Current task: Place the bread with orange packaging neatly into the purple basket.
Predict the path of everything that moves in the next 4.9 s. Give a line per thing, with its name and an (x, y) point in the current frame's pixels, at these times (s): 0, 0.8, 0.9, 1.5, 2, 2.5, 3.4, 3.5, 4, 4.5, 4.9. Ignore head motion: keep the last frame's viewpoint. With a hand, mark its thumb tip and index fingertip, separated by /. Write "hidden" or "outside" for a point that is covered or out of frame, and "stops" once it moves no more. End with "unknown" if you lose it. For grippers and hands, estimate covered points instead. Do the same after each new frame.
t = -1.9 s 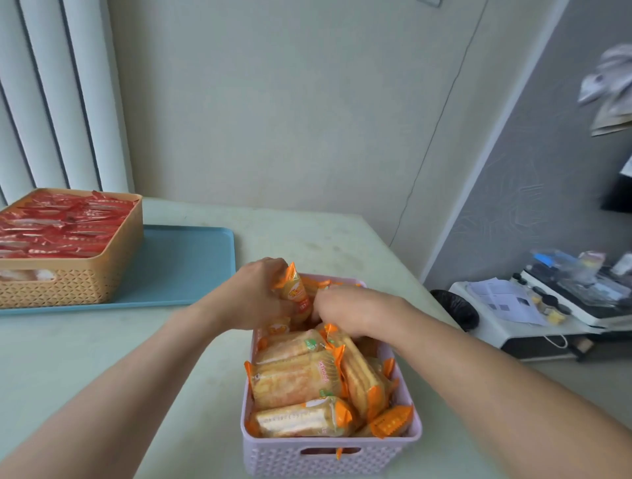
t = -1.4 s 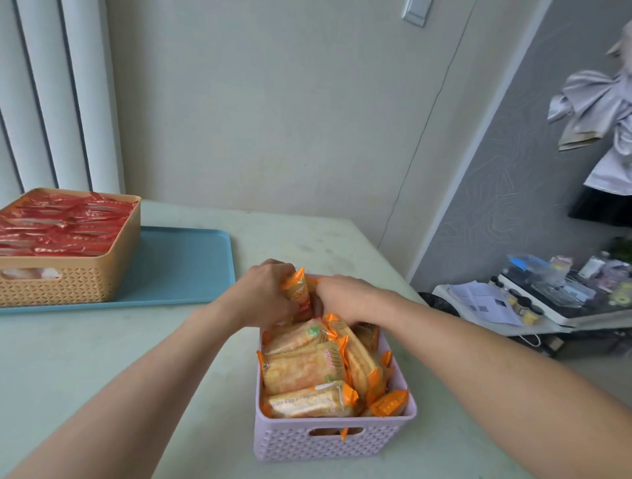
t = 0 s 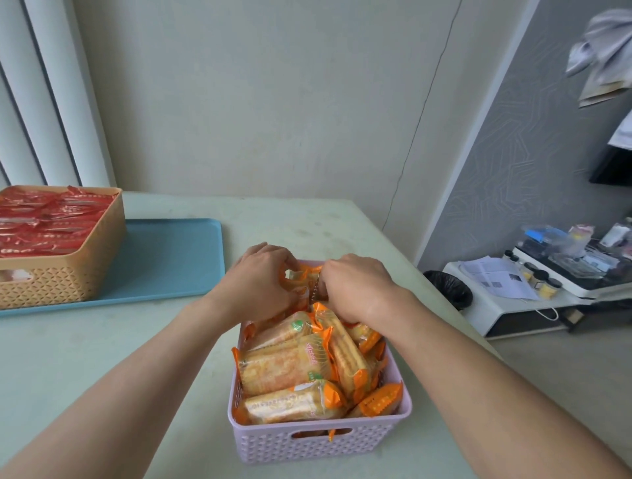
orange-wrapped bread packet: (301, 281) (282, 268) (281, 272) (298, 281) (292, 284) (289, 285) (270, 281) (271, 281) (270, 285) (277, 283) (278, 284)
orange-wrapped bread packet: hidden (315, 267) (314, 280) (344, 287) (344, 287) (344, 287) hidden hidden hidden hidden hidden
orange-wrapped bread packet: (363, 336) (363, 336) (363, 336) (355, 325) (335, 273) (324, 298) (301, 286) (304, 285) (299, 285) (309, 284) (311, 289)
left hand: (302, 290)/(302, 272) (291, 288)/(292, 264) (284, 288)/(294, 261) (308, 294)/(310, 265) (296, 293)/(290, 270) (278, 314)/(295, 249) (279, 291)/(272, 261) (280, 292)/(273, 264) (278, 295)/(270, 274) (289, 292)/(274, 276) (288, 294)/(275, 275)
right hand: (333, 294)/(325, 289) (313, 274)/(310, 245) (306, 292)/(314, 264) (342, 331)/(369, 315) (335, 289)/(320, 250) (329, 313)/(345, 277) (333, 259)/(316, 262) (335, 262)/(311, 254) (313, 268)/(320, 263) (300, 293)/(299, 270) (319, 287)/(299, 277)

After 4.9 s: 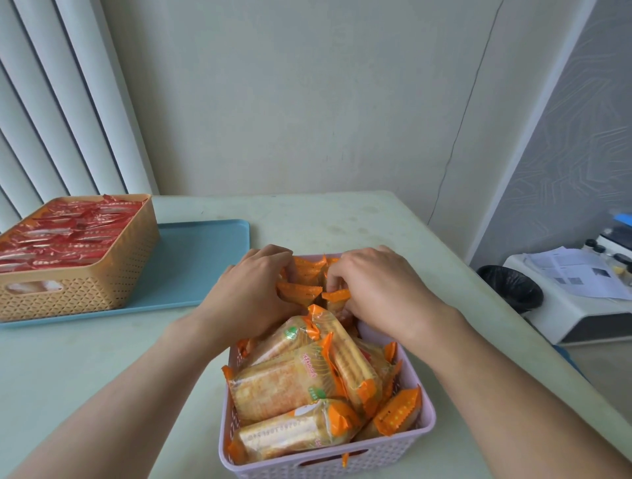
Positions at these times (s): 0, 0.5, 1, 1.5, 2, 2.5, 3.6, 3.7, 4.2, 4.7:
orange-wrapped bread packet: (336, 300) (339, 280) hidden hidden hidden hidden hidden hidden hidden hidden
orange-wrapped bread packet: (278, 341) (276, 347) (291, 268) (278, 285) (272, 298) (270, 308) (272, 325) stops
orange-wrapped bread packet: hidden hidden (276, 339) (276, 339) (269, 350) (276, 326) (271, 258) (293, 278) (304, 281) (272, 235)
left hand: (309, 306)/(295, 284) (271, 287)/(264, 281) (294, 275)/(285, 259) (278, 304)/(284, 262) (276, 306)/(278, 268) (257, 316)/(271, 290) (295, 263)/(273, 237) (306, 277)/(297, 255) (317, 288)/(306, 262) (270, 226)/(269, 208)
right hand: (346, 297)/(322, 286) (279, 359)/(273, 324) (309, 226)/(322, 258) (279, 280)/(293, 262) (289, 337)/(298, 342) (303, 312)/(301, 294) (331, 314)/(323, 323) (337, 314)/(335, 330) (328, 340)/(344, 353) (344, 331)/(352, 336)

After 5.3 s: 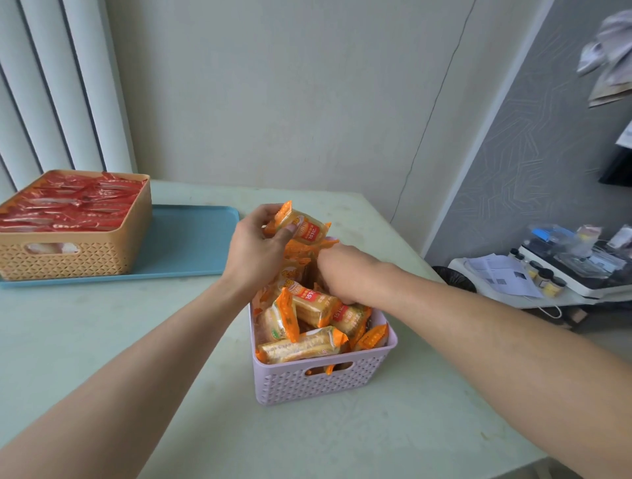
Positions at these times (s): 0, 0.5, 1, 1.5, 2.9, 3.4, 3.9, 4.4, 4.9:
orange-wrapped bread packet: (299, 226) (319, 226) (314, 261) (313, 261) (313, 268) hidden hidden hidden hidden
orange-wrapped bread packet: hidden (342, 257) (349, 237) (339, 234) (343, 255) (335, 254) (330, 271) (329, 263) hidden
orange-wrapped bread packet: (309, 303) (309, 303) (309, 303) (309, 303) (309, 303) (309, 303) (309, 303) (320, 277) (283, 260)
left hand: (295, 222)/(291, 210) (309, 216)/(304, 204) (309, 260)/(321, 240) (318, 267)/(318, 238) (309, 270)/(318, 270) (321, 279)/(315, 259) (322, 275)/(317, 268) (307, 283)/(305, 269) (293, 264)/(287, 230)
right hand: (339, 279)/(339, 285) (371, 250)/(359, 250) (373, 245)/(373, 252) (365, 244)/(364, 250) (344, 255)/(352, 237) (349, 256)/(354, 243) (340, 282)/(335, 271) (316, 289)/(340, 299) (307, 295)/(304, 287)

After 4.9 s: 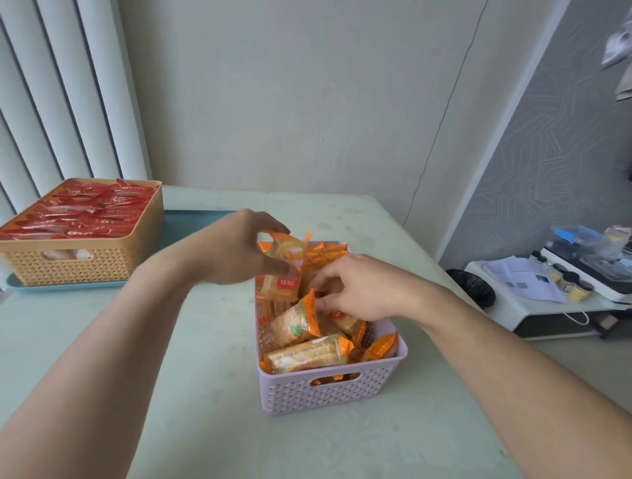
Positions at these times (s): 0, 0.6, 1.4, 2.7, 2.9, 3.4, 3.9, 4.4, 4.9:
orange-wrapped bread packet: (284, 269) (280, 281) (289, 285) (296, 286) (300, 282) (276, 311) stops
orange-wrapped bread packet: (347, 321) (344, 289) (340, 291) (343, 299) (341, 302) (338, 302) stops
orange-wrapped bread packet: (291, 323) (291, 323) (291, 323) (291, 323) (291, 323) (290, 323) (299, 238) (285, 253) (256, 209)
orange-wrapped bread packet: hidden (330, 325) (330, 325) (330, 325) (330, 325) (330, 325) (330, 325) (334, 252) (320, 252)
left hand: (299, 270)/(293, 236) (288, 281)/(286, 252) (291, 296)/(323, 254) (299, 291)/(315, 279) (295, 291)/(320, 268) (283, 280)/(298, 280) (300, 254)/(287, 241) (285, 258)/(281, 245) (263, 230)/(251, 220)
right hand: (314, 302)/(311, 294) (344, 302)/(322, 252) (341, 325)/(346, 295) (362, 293)/(335, 293) (349, 286)/(322, 278) (295, 315)/(318, 320) (312, 244)/(325, 218) (324, 283)/(335, 244) (314, 252)/(318, 243)

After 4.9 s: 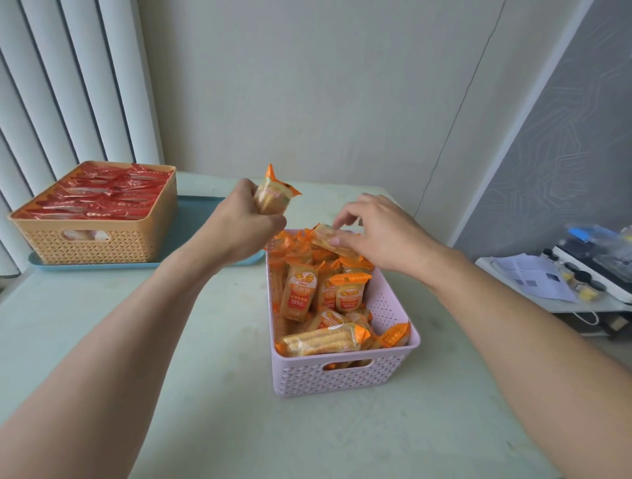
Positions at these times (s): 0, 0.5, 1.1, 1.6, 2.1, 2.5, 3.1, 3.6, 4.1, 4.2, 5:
orange-wrapped bread packet: (274, 195) (300, 247) (288, 220) (289, 221) (295, 227) (293, 222) (291, 215) (298, 220) (295, 221) (281, 204) (258, 189)
orange-wrapped bread packet: (326, 320) (325, 317) (302, 253) (296, 257) (306, 265) (304, 260) (303, 254) (305, 258) (304, 259) (298, 238) (286, 211)
orange-wrapped bread packet: (323, 340) (323, 340) (323, 340) (311, 344) (325, 342) (337, 341) (358, 338) stops
orange-wrapped bread packet: hidden hidden hidden hidden hidden hidden (289, 325) (317, 319) (360, 286) (347, 290) (286, 333)
left hand: (279, 217)/(266, 206) (299, 286)/(288, 265) (316, 254)/(312, 237) (312, 254)/(304, 236) (316, 265)/(319, 252) (315, 258)/(315, 243) (315, 251)/(313, 237) (317, 253)/(316, 233) (313, 256)/(313, 240) (308, 234)/(306, 216) (296, 203)/(286, 193)
right hand: (328, 240)/(332, 231) (323, 332)/(333, 312) (322, 257)/(332, 234) (316, 327)/(281, 334) (325, 335)/(291, 340) (289, 337)/(299, 345) (311, 317)/(311, 335) (338, 299)/(340, 309) (389, 264)/(393, 278) (375, 274)/(382, 284) (274, 345)/(278, 316)

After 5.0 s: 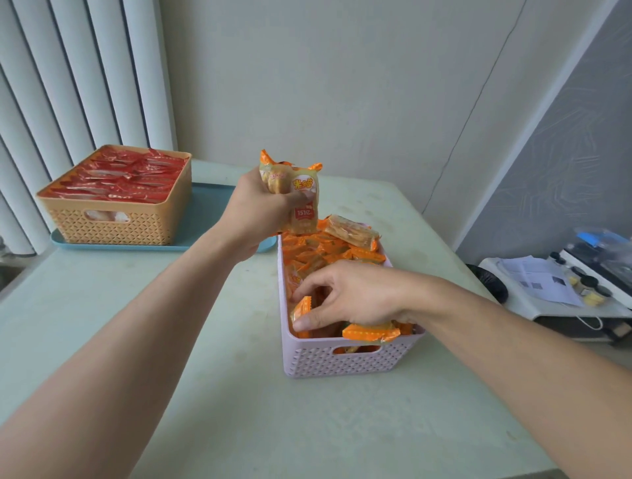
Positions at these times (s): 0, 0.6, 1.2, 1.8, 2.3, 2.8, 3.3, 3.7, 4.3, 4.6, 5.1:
orange-wrapped bread packet: (275, 178) (276, 180) (271, 176) (279, 190) (303, 200) (326, 249) (345, 222) (317, 275) (313, 268) (308, 284) (308, 284)
orange-wrapped bread packet: (303, 200) (303, 202) (299, 196) (321, 262) (302, 297) (307, 314) stops
orange-wrapped bread packet: (371, 331) (371, 331) (371, 331) (371, 331) (371, 331) (371, 331) (371, 331) (373, 321) (372, 240) (303, 211) (311, 258)
left hand: (312, 192)/(302, 182) (312, 193)/(305, 183) (310, 189)/(299, 181) (314, 165)/(313, 191) (320, 162)/(319, 180) (344, 235)/(333, 221) (347, 219)/(337, 188) (325, 258)/(328, 238) (349, 293)/(344, 240) (327, 237)/(310, 221) (317, 302)/(318, 269)
right hand: (289, 327)/(291, 301) (321, 284)/(295, 282) (295, 292)/(306, 281) (328, 259)/(332, 229) (308, 315)/(316, 290) (392, 318)/(361, 290) (333, 269)/(376, 248) (384, 374)/(360, 314) (383, 233)/(384, 224) (342, 287)/(351, 282) (329, 315)/(354, 312)

